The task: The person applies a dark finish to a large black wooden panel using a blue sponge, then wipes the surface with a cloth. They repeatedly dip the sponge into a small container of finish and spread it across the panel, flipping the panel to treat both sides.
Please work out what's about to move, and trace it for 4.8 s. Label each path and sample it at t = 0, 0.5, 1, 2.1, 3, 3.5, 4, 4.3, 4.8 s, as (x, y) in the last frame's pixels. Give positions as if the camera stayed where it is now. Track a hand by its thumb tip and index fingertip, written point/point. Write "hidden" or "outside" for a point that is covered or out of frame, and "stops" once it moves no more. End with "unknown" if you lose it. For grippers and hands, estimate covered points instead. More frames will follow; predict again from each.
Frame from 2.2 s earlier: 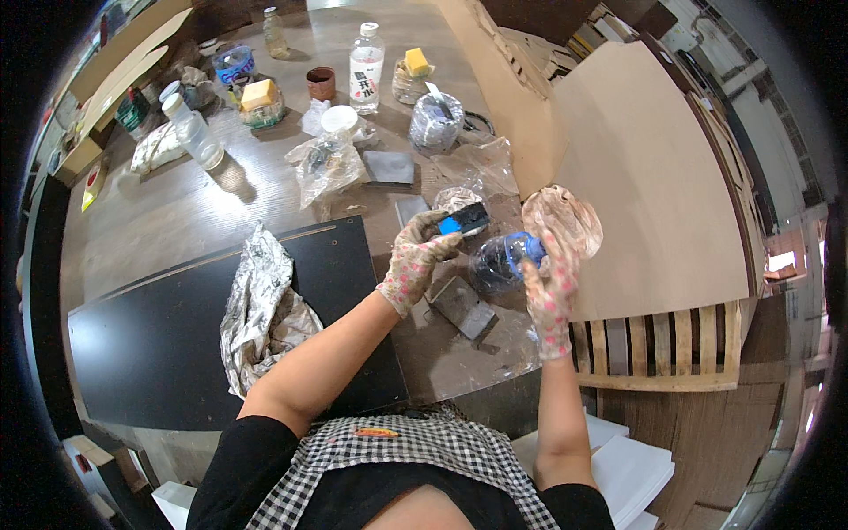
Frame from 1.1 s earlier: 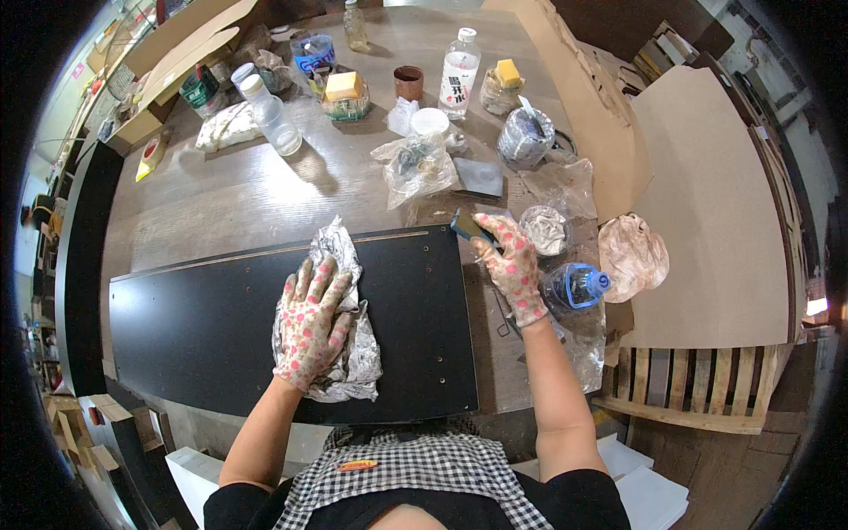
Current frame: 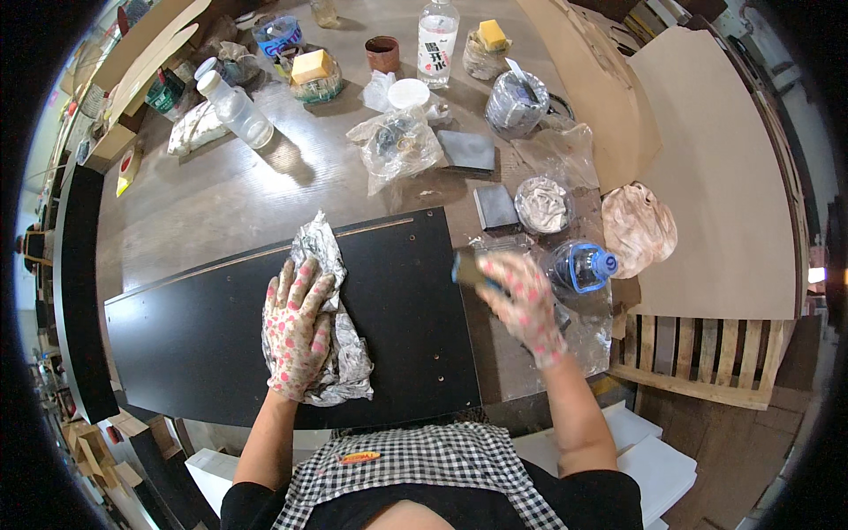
blue sponge block: (474, 272) (476, 293) (482, 336) (507, 405) (370, 416) (490, 493) (475, 416) (460, 431) (494, 417)
stained grey-white cloth: (326, 315) (327, 317) (328, 322) (337, 316) (445, 257) (460, 392) (279, 357) (272, 319) (276, 336)
left hand: (323, 315)/(328, 280) (317, 309)/(328, 274) (316, 303)/(327, 269) (351, 361)/(353, 312) (438, 313)/(466, 253) (453, 438)/(471, 440) (259, 324)/(287, 298) (249, 291)/(257, 263) (254, 302)/(263, 282)
right hand: (484, 294)/(482, 268) (482, 315)/(487, 288) (488, 359)/(494, 336) (499, 414)/(517, 403) (375, 430)/(383, 414) (474, 507)/(494, 490) (465, 424)/(491, 422) (447, 438)/(476, 437) (482, 420)/(507, 422)

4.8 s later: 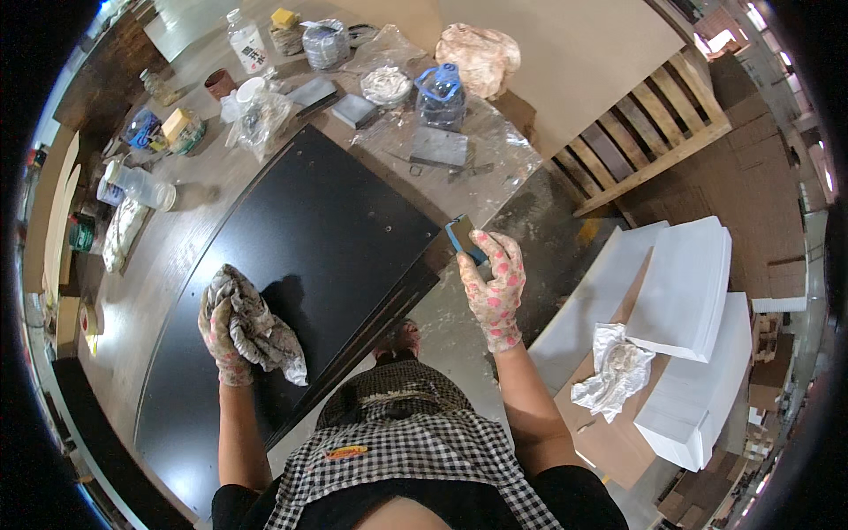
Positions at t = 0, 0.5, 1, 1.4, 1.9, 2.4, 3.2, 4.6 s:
blue sponge block: (465, 240) (450, 248) (429, 266) (402, 296) (368, 338) (301, 413) (241, 484) (297, 420)
stained grey-white cloth: (258, 325) (280, 362) (319, 410) (306, 444) (252, 492) (261, 507) outside (244, 516)
left hand: (224, 305)/(223, 285) (240, 347)/(244, 323) (293, 402)/(289, 374) (283, 438)/(282, 411) (232, 487)/(231, 465) (247, 504)/(248, 485) outside/(223, 522) (231, 514)/(226, 495)
right hand: (461, 255)/(476, 232) (443, 270)/(459, 240) (422, 289)/(433, 255) (399, 315)/(407, 283) (366, 352)/(374, 331) (305, 423)/(299, 408) (249, 487)/(232, 481) (305, 427)/(291, 418)

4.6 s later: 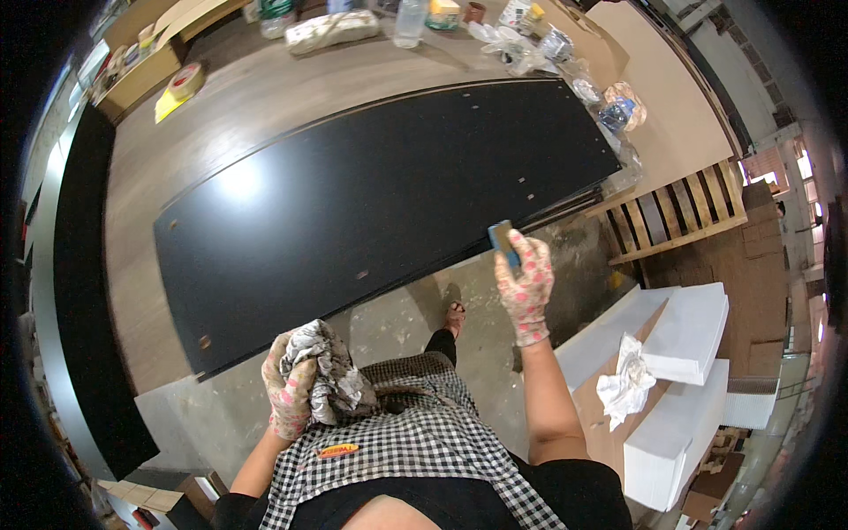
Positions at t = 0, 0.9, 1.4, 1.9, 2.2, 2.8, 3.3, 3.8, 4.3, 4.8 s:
blue sponge block: (504, 244) (628, 249) (571, 133) (500, 110) (449, 112) (294, 205) (381, 126) (403, 116) (397, 116) (418, 108)
stained grey-white cloth: (329, 374) (587, 167) (359, 295) (349, 232) (450, 197) (301, 404) (361, 218) (326, 245) (233, 310) (311, 199)
left hand: (308, 363)/(309, 333) (606, 196)/(616, 176) (384, 318)/(375, 286) (325, 262)/(288, 237) (453, 210)/(436, 178) (298, 494)/(280, 489) (390, 243)/(337, 214) (332, 241)/(291, 223) (266, 382)/(165, 372) (358, 212)/(332, 197)
right hand: (495, 261)/(509, 235) (627, 256)/(631, 249) (578, 146)/(576, 131) (511, 124)/(505, 107) (464, 123)/(454, 101) (305, 210)/(298, 198) (394, 130)/(383, 114) (413, 119)/(404, 105) (408, 119)/(400, 105) (421, 110)/(415, 97)

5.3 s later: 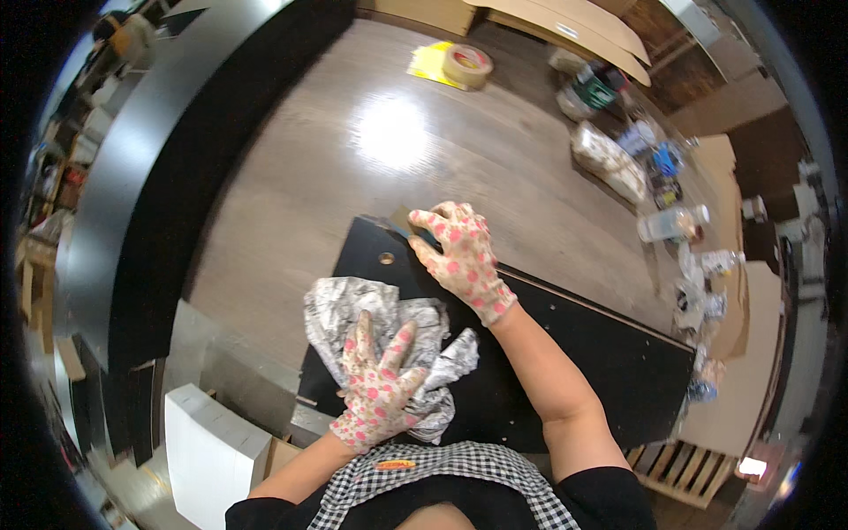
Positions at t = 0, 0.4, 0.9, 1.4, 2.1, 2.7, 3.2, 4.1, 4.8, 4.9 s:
blue sponge block: (413, 228) (559, 287) (619, 292) (580, 305) (570, 318) (639, 352) (627, 351) (649, 363) (651, 377) (671, 406)
stained grey-white cloth: (387, 347) (427, 357) (436, 362) (458, 378) (457, 377) (457, 379) (459, 381) (464, 386) (510, 385) (533, 387)
long black wooden panel: (510, 364) (510, 364) (509, 377) (517, 379) (513, 383) (497, 387) (518, 399) (403, 336) stops
left hand: (418, 412)/(416, 375) (431, 415)/(445, 376) (441, 414)/(451, 380) (470, 428)/(475, 400) (457, 427)/(466, 398) (452, 422)/(466, 395) (450, 411)/(461, 389) (453, 418)/(465, 391) (495, 426)/(525, 394) (516, 430)/(559, 386)
right hand: (414, 244)/(416, 222) (553, 292)/(562, 274) (620, 306)/(633, 292) (578, 316)/(589, 296) (578, 339)/(588, 324) (631, 355)/(641, 349) (625, 369)/(633, 364) (641, 370)/(654, 365) (642, 390)/(657, 380) (663, 415)/(677, 412)

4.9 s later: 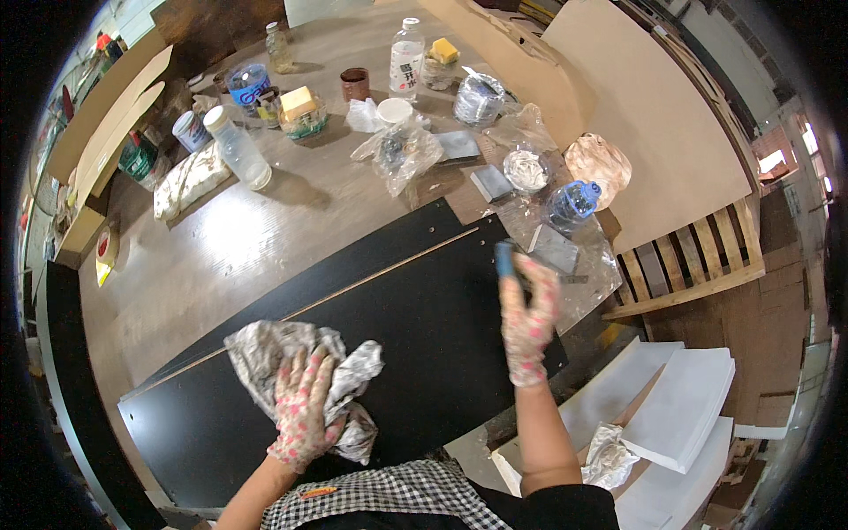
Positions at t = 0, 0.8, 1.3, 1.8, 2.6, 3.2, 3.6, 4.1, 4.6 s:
blue sponge block: (506, 262) (565, 270) (587, 252) (577, 257) (576, 251) (615, 167) (681, 162) (621, 227) (590, 232)
stained grey-white cloth: (305, 379) (316, 281) (115, 407) (160, 382) (392, 330) (144, 424) (105, 461) (129, 467) (138, 469)
long black wooden panel: (358, 374) (358, 374) (358, 374) (358, 374) (358, 374) (286, 366) (234, 368) (296, 386) (284, 389)
left hand: (341, 417)/(329, 360) (333, 289)/(307, 240) (95, 392)/(95, 382) (178, 391)/(157, 366) (415, 369)/(402, 320) (130, 424)/(126, 418) (88, 458)/(89, 447) (135, 481)/(129, 478) (125, 475)/(122, 466)
right hand: (509, 278)/(521, 260) (570, 283)/(585, 269) (586, 260)/(607, 252) (579, 260)/(606, 250) (585, 254)/(611, 248) (610, 170)/(626, 164) (673, 155)/(670, 147) (607, 229)/(592, 223) (597, 240)/(585, 228)

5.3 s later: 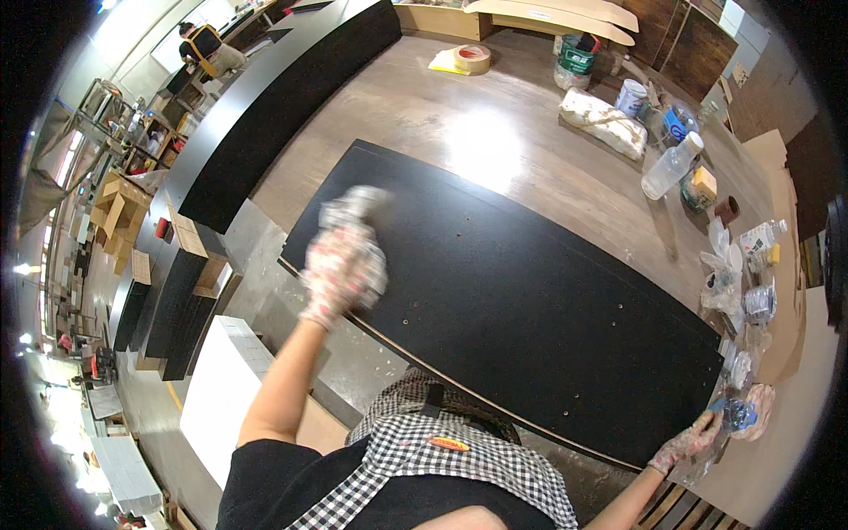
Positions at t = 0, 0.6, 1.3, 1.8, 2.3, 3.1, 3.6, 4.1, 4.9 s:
blue sponge block: (713, 415) (411, 168) (386, 152) (386, 155) (428, 200) (518, 301) (526, 230) (501, 208) hidden
stained grey-white cloth: (355, 238) (348, 263) (345, 274) (339, 271) (231, 209) (350, 156) (268, 221) hidden hidden
long black wooden panel: (497, 298) (497, 298) (497, 298) (497, 298) (497, 298) (497, 298) (497, 298) (473, 297) (493, 324)
left hand: (362, 265)/(364, 234) (339, 270)/(347, 258) (336, 281)/(355, 276) (331, 284)/(346, 270) (203, 219)/(215, 206) (340, 162)/(346, 146) (257, 210)/(255, 205) (285, 284)/(284, 262) (213, 244)/(224, 227)
right hand: (711, 412)/(722, 410) (415, 183)/(415, 159) (391, 163)/(384, 140) (393, 169)/(388, 148) (277, 267)/(271, 245) (507, 315)/(526, 304) (518, 248)/(547, 222) (501, 220)/(528, 191) (626, 468)/(630, 449)

